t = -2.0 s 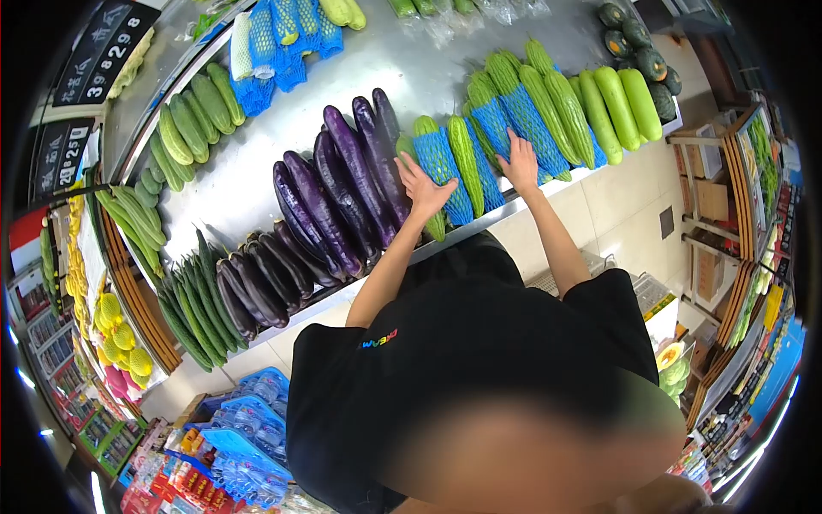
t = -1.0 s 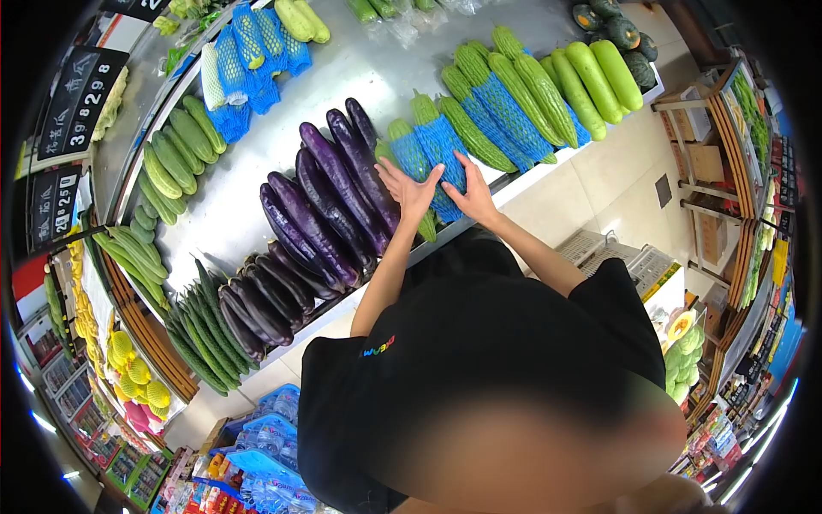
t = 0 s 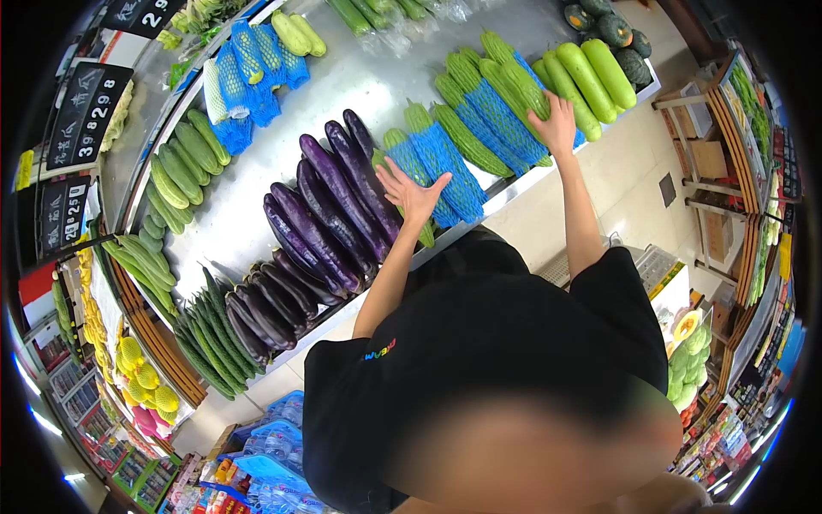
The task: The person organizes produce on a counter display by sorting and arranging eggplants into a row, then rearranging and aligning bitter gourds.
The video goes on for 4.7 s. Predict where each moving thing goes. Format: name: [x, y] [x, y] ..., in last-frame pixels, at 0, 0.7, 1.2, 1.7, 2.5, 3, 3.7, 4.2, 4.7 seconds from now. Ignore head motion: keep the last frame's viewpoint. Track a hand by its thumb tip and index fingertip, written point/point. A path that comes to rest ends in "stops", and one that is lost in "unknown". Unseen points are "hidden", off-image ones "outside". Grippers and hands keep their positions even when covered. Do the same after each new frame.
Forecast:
bare bitter gourd: [528, 93] [472, 151] [472, 151] [472, 151] hidden hidden hidden hidden hidden
long bare bitter gourd: [510, 96] [510, 96] [506, 91] [463, 152] stops
bitter gourd in blue net: [496, 112] [496, 112] [496, 112] [496, 112] [496, 108] [479, 115] [486, 122] stops
bitter gourd in blue net: hidden [541, 93] [541, 93] [541, 93] [541, 93] [541, 93] [532, 88] [506, 107] [489, 122]
right hand: [529, 111]/[544, 91] [505, 118]/[513, 103] [514, 110]/[526, 91] [468, 156]/[474, 144] [499, 136]/[506, 99] [477, 142]/[493, 108] [525, 105]/[539, 79] [497, 126]/[513, 100] [519, 103]/[527, 92]

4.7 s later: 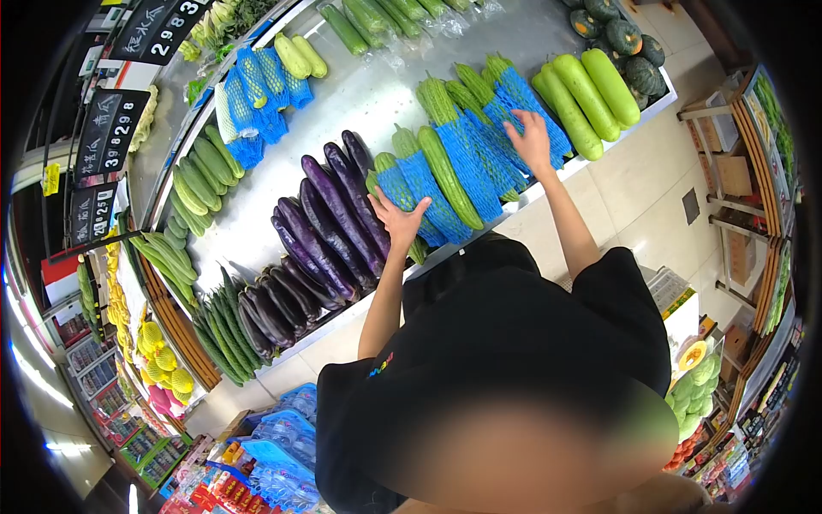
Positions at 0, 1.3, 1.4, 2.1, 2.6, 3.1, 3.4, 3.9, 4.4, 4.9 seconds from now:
bitter gourd in blue net: [462, 154] [462, 154] [462, 154] [458, 141] [501, 115] [510, 113] [514, 113] [521, 117] stops
bitter gourd in blue net: [528, 109] [504, 110] [502, 109] [489, 118] [489, 118] [489, 118] [489, 118] [523, 105] [512, 119] [473, 130]
right hand: [506, 124]/[515, 112] [514, 123]/[532, 97] [511, 121]/[529, 96] [472, 177]/[483, 136] [516, 154]/[528, 120] [525, 146]/[535, 114] [525, 143]/[534, 116] [542, 111]/[559, 87] [534, 122]/[555, 89] [491, 150]/[496, 117]

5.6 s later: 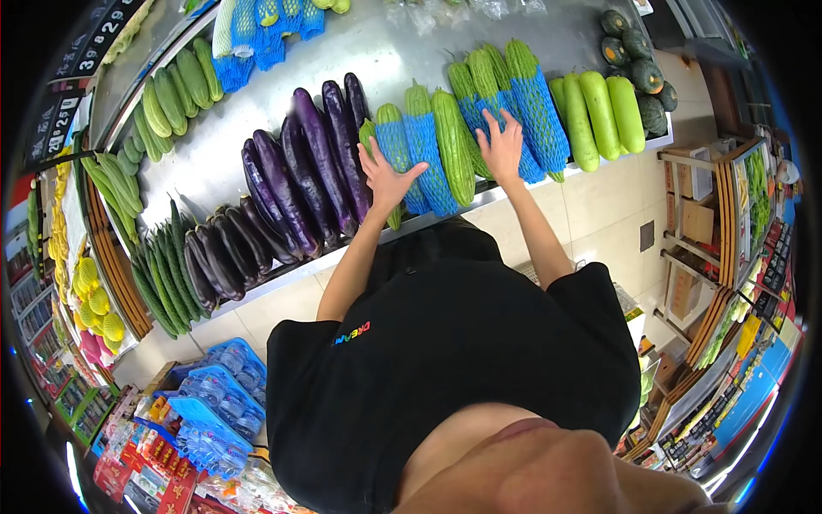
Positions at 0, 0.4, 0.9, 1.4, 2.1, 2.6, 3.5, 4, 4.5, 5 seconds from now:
bitter gourd in blue net: [396, 148] [396, 148] [396, 148] [396, 148] [396, 148] [396, 148] [396, 148] [396, 148] [404, 144] [535, 100]
bitter gourd in blue net: [426, 152] [426, 152] [426, 152] [426, 152] [426, 152] [460, 128] [493, 131] stops
bare bitter gourd: hidden hidden [457, 147] [454, 134] [472, 126] [472, 130] [472, 137] stops
long bare bitter gourd: [453, 148] [455, 139] [514, 107] [525, 116] stops
slender bare bitter gourd: hidden hidden hidden hidden hidden [433, 157] [434, 150] [504, 108] [513, 123] [513, 123]
right hand: [478, 132]/[487, 110] [449, 157]/[468, 141] [512, 123]/[527, 103] [451, 162]/[472, 135] [466, 153]/[480, 127] [461, 154]/[480, 123] [429, 155]/[446, 129] [500, 124]/[512, 100] [411, 177]/[428, 139] [533, 132]/[552, 104]

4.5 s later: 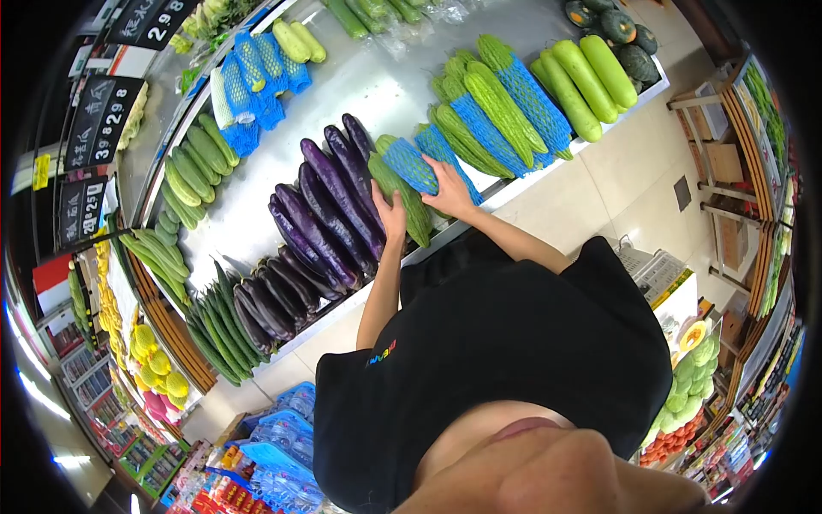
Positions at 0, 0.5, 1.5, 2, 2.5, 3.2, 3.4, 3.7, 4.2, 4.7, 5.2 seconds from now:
bitter gourd in blue net: [411, 166] [520, 88] stops
long bare bitter gourd: [509, 105] [509, 100] [510, 91] [493, 101] [494, 104] [486, 107] [489, 104] [490, 103] [501, 94] stops
plump bare bitter gourd: [401, 198] [399, 194] [426, 183] [424, 180] [422, 179] [469, 138] [478, 129] [480, 127] [484, 112] [478, 113] [478, 116]
left hand: [397, 190]/[372, 179] [412, 191]/[375, 182] [429, 186]/[392, 182] [445, 188]/[405, 180] [437, 189]/[406, 181] [476, 142]/[456, 128] [486, 132]/[461, 123] [489, 133]/[465, 122] [494, 117]/[461, 104] [499, 124]/[471, 114] [491, 125]/[472, 119]
right hand: [423, 194]/[428, 155] [520, 119]/[528, 86] [518, 129]/[527, 90] [500, 132]/[503, 100] [503, 135]/[496, 104] [501, 137]/[507, 101] [505, 134]/[515, 102] [508, 132]/[519, 103] [508, 127]/[526, 90] [507, 126]/[518, 90] [519, 124]/[524, 85]

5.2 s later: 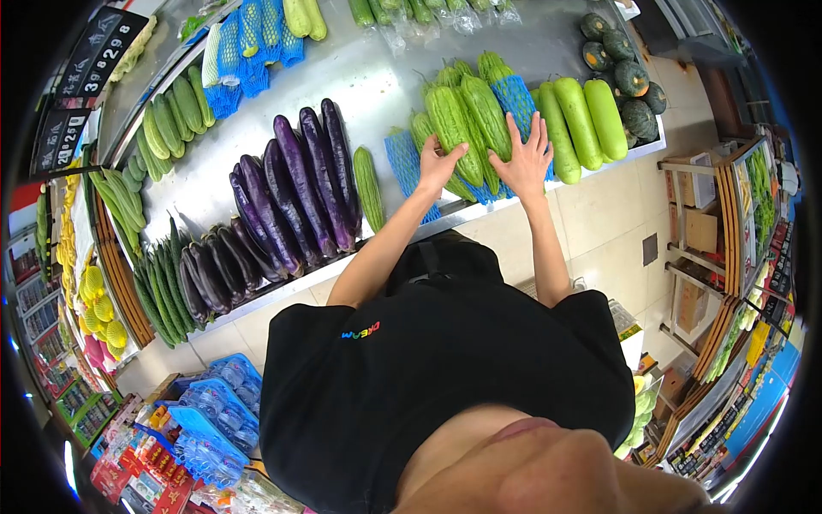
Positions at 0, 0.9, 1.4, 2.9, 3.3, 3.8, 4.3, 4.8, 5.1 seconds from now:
bitter gourd in blue net: [518, 107] [518, 107] [518, 107] [518, 107] [514, 111] [526, 108] [451, 143] [454, 151] [454, 151]
long bare bitter gourd: [488, 118] [494, 127] [499, 133] [499, 133] [499, 133] [499, 133] [499, 133] [504, 122] [511, 108]
plump bare bitter gourd: [455, 132] [447, 149] [431, 190] [440, 157] [437, 160] [437, 159] [426, 162] stops
small bare bitter gourd: [369, 189] [369, 189] [367, 183] [418, 163] stops
left hand: [465, 145]/[449, 134] [453, 160]/[444, 148] [396, 188]/[377, 176] [456, 180]/[415, 146] [440, 161]/[389, 151] [444, 158]/[391, 149] [435, 150]/[392, 147] [435, 156]/[390, 151] [444, 159]/[394, 155]
right hand: [494, 151]/[510, 113] [497, 153]/[523, 124] [435, 223]/[448, 182] [545, 139]/[563, 123] [516, 138]/[540, 110] [529, 134]/[557, 110] [468, 149]/[494, 121] [504, 139]/[523, 116] [513, 143]/[534, 121]

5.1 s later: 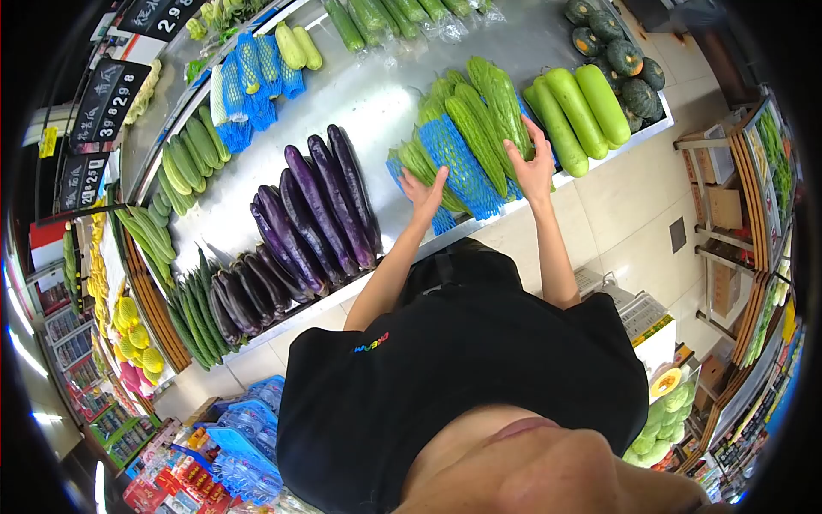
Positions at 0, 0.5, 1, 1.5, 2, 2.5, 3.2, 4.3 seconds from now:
long dark purple eggplant: [339, 195] [339, 195] [339, 195] [339, 195] [332, 192] [332, 192] [457, 57] [430, 22]
long bright purple eggplant: [320, 209] [320, 209] [320, 209] [320, 209] [320, 209] [320, 209] [320, 209] [380, 140]
left hand: [446, 170]/[400, 171] [460, 160]/[405, 170] [436, 173]/[399, 180] [359, 235]/[345, 229] [304, 257]/[273, 257] [314, 264]/[281, 254] [312, 264]/[284, 254] [360, 199]/[335, 163]
right hand: [507, 143]/[525, 118] [495, 146]/[514, 116] [439, 182]/[441, 141] [427, 190]/[426, 155] [337, 233]/[342, 208] [345, 235]/[354, 201] [437, 65]/[475, 45] [337, 155]/[347, 139]

